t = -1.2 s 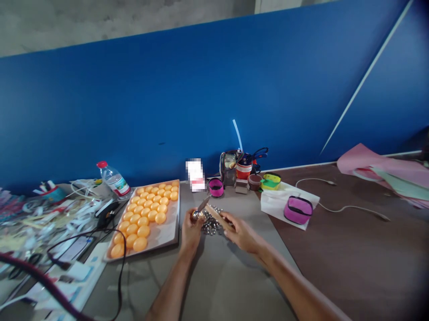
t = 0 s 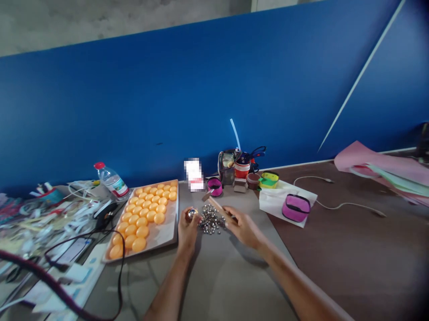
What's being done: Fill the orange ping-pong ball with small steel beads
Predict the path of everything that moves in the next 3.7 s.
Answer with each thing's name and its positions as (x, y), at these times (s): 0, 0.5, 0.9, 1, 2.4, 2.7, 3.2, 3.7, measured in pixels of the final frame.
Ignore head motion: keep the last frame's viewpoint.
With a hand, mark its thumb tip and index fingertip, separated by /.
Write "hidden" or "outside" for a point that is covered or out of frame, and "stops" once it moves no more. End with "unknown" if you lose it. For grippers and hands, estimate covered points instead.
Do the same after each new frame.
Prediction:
orange ping-pong ball with steel beads: (193, 215) (195, 216) (201, 217) (201, 216) (206, 218) (206, 217) (212, 219) (214, 222)
wooden-handled hammer: (235, 223) (248, 222) (253, 225) stops
small steel bead: hidden (233, 224) (233, 224) (233, 224) (229, 221) (224, 220) (221, 222) (219, 223)
left hand: (198, 213)/(194, 209) (200, 213)/(196, 208) (202, 214)/(197, 206) (202, 214)/(197, 206) (207, 217)/(204, 208) (208, 217)/(206, 209) (213, 221)/(211, 212) (217, 224)/(214, 215)
right hand: (229, 223)/(220, 210) (244, 216)/(239, 209) (237, 217)/(232, 213) (235, 220)/(231, 219) (232, 220)/(229, 222) (222, 218)/(224, 222) (220, 221)/(223, 221) (219, 222)/(221, 224)

